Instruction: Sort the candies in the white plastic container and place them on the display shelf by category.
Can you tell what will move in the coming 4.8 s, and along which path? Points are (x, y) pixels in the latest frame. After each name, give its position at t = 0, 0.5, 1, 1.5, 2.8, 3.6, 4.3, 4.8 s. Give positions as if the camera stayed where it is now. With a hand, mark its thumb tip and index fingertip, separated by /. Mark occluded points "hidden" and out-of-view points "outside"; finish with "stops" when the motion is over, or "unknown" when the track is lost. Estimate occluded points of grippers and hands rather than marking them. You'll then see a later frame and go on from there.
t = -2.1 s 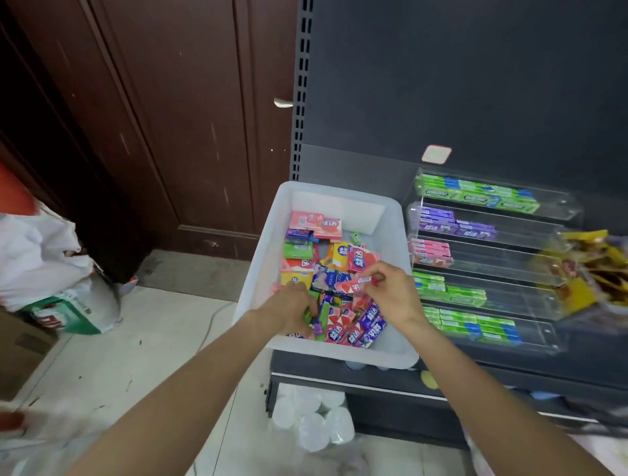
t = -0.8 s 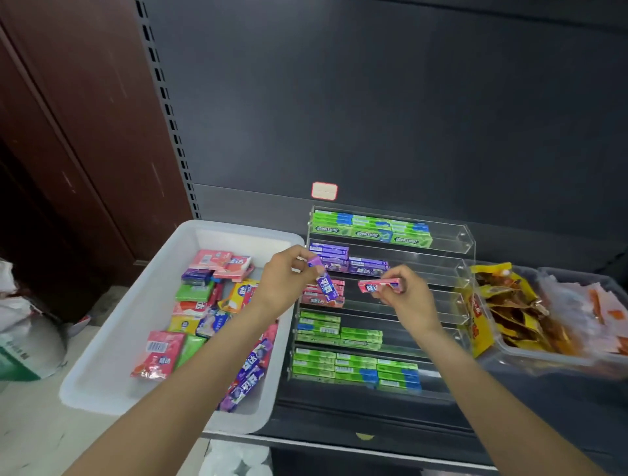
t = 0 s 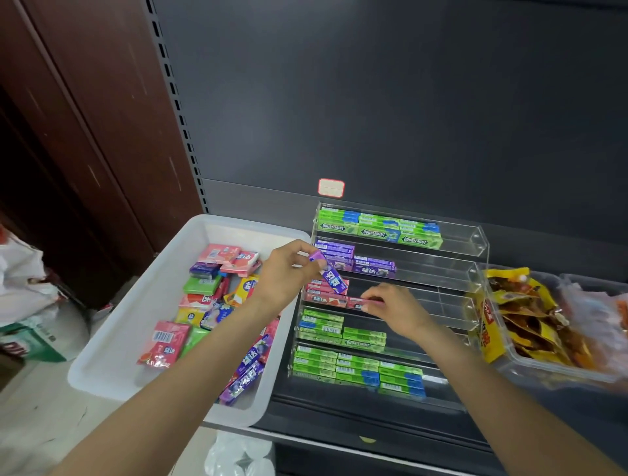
purple gum stick: (330, 274) (338, 268) (382, 257) (423, 248) (378, 259) (373, 257) stops
purple gum stick: hidden hidden hidden hidden hidden hidden (208, 350) (214, 339)
blue gum pack: (218, 315) (218, 315) (218, 315) (218, 315) (218, 315) (218, 315) (225, 318) (229, 306)
left hand: (326, 258)/(321, 257) (333, 251)/(329, 248) (386, 244)/(383, 235) (359, 274)/(374, 249) (354, 263)/(365, 243) (194, 303)/(202, 283) (209, 327)/(208, 305) (207, 337)/(222, 323)
right hand: (362, 304)/(359, 297) (357, 302)/(356, 289) (382, 279)/(378, 248) (425, 248)/(425, 241) (380, 267)/(384, 248) (228, 294)/(229, 275) (225, 334)/(236, 295) (231, 318)/(241, 285)

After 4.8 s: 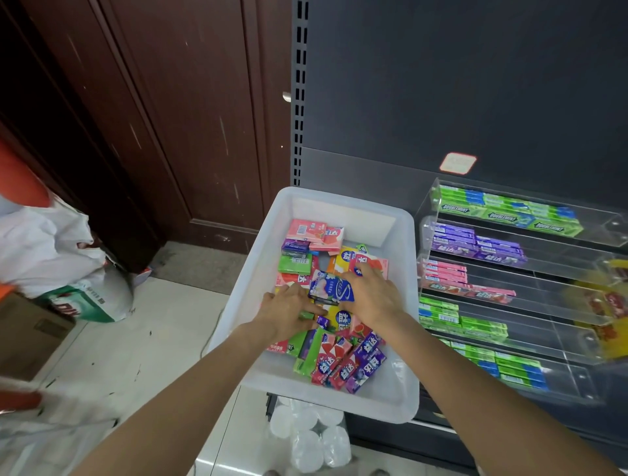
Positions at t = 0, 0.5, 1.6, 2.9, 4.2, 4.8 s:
purple gum stick: (320, 322) (309, 306) (340, 281) (478, 257) (538, 237) (521, 238)
pink gum stick: hidden (339, 304) (390, 282) (486, 286) stops
left hand: (317, 320)/(326, 305) (303, 293)/(304, 288) (325, 265)/(328, 255) (466, 245)/(456, 237) (493, 253)/(492, 228) (481, 253)/(489, 230)
right hand: (337, 301)/(341, 265) (334, 317)/(332, 291) (385, 284)/(385, 280) (497, 286)/(484, 282) (558, 248)/(551, 234) (544, 245)/(537, 228)

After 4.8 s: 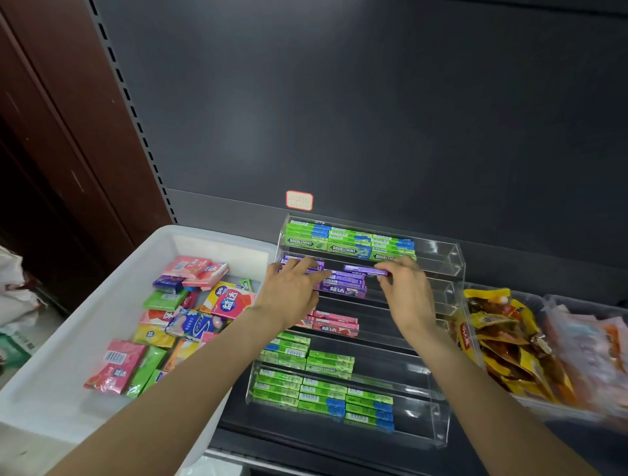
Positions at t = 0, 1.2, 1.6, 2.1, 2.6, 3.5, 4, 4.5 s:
purple gum stick: (365, 270) (342, 268) stops
red-pink gum box: (234, 303) (234, 303) (229, 301) (223, 299) (210, 281) (373, 300) (433, 310) (428, 316)
pink gum box: (187, 267) (187, 267) (187, 267) (187, 267) (195, 270) (327, 270) (393, 293) (394, 292)
left hand: (317, 285)/(331, 262) (159, 299)/(169, 286) (169, 316)/(177, 275) (177, 285)/(184, 257) (182, 273)/(192, 261) (316, 270)/(325, 253) (385, 280)/(384, 271) (389, 278)/(386, 268)
right hand: (382, 276)/(378, 259) (205, 281)/(202, 269) (197, 312)/(213, 280) (215, 315)/(224, 284) (192, 295)/(217, 268) (377, 291)/(378, 285) (444, 302)/(441, 287) (437, 305)/(434, 285)

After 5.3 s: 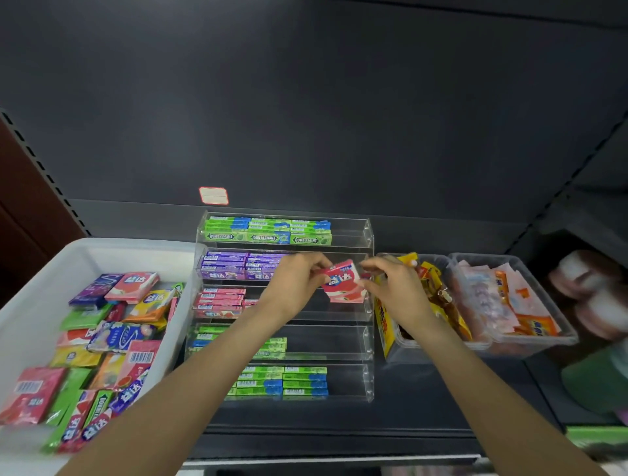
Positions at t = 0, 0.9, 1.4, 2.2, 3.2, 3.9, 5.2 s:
pink gum box: (341, 277) (352, 279) (356, 283) stops
pink gum box: (132, 286) (132, 286) (132, 286) (132, 286) (155, 288) (165, 290) (214, 297)
pink gum stick: hidden hidden hidden hidden hidden (130, 285) (157, 263)
left hand: (329, 273)/(330, 266) (337, 281)/(343, 265) (277, 284)/(280, 267) (4, 332)/(9, 298) (66, 299)/(82, 269) (135, 292)/(144, 278) (171, 268)/(175, 272)
right hand: (359, 280)/(361, 262) (362, 284)/(361, 260) (293, 281)/(285, 265) (79, 351)/(89, 311) (158, 289)/(156, 284) (149, 294)/(153, 286) (201, 279)/(211, 260)

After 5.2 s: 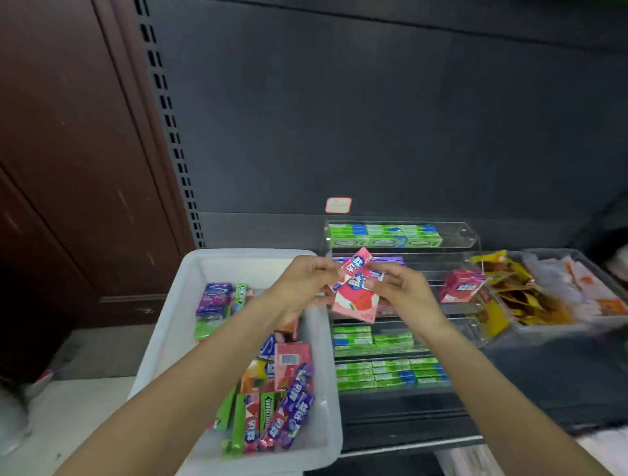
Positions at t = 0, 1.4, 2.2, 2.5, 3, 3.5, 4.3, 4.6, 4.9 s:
pink gum box: (358, 297) (458, 277) stops
pink gum stick: (351, 268) (442, 264) (397, 288) (382, 296) (375, 298) (385, 296) stops
yellow gum box: (266, 312) (266, 312) (266, 312) (266, 312) (266, 312) (266, 312) (268, 306) (275, 283) (286, 280)
yellow gum box: hidden hidden hidden hidden hidden hidden (254, 314) (261, 314) (270, 318)
left hand: (344, 272)/(348, 275) (442, 269)/(440, 264) (367, 315)/(369, 288) (363, 315)/(368, 288) (363, 307)/(364, 289) (255, 316)/(251, 300) (223, 317)/(218, 291) (240, 308)/(242, 296) (266, 323)/(259, 314)
right hand: (366, 281)/(366, 264) (467, 273)/(463, 260) (410, 291)/(403, 280) (401, 302)/(387, 285) (390, 300)/(376, 289) (317, 282)/(305, 276) (260, 326)/(267, 296) (283, 279)/(275, 275) (291, 271)/(287, 265)

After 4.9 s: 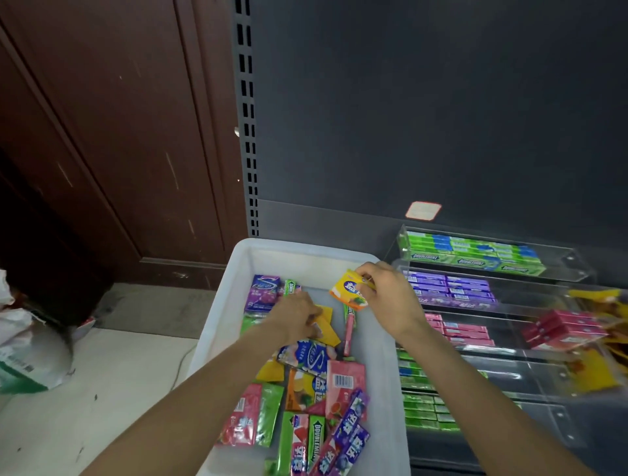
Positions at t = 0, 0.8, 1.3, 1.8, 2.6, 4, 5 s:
yellow gum box: (351, 290) (434, 264) (586, 280) (572, 286) (626, 300) (626, 300) (616, 300)
yellow gum box: (322, 324) (378, 273) (541, 271) (558, 285) (594, 276) (596, 290) (568, 277)
left hand: (320, 331)/(311, 318) (387, 258)/(385, 250) (552, 259)/(562, 254) (573, 270)/(577, 264) (617, 270)/(616, 264) (555, 277)/(563, 260) (565, 280)/(570, 259)
right hand: (360, 282)/(355, 273) (451, 259)/(445, 246) (600, 272)/(586, 261) (582, 277)/(567, 259) (604, 285)/(598, 254) (616, 278)/(606, 264) (588, 282)/(589, 262)

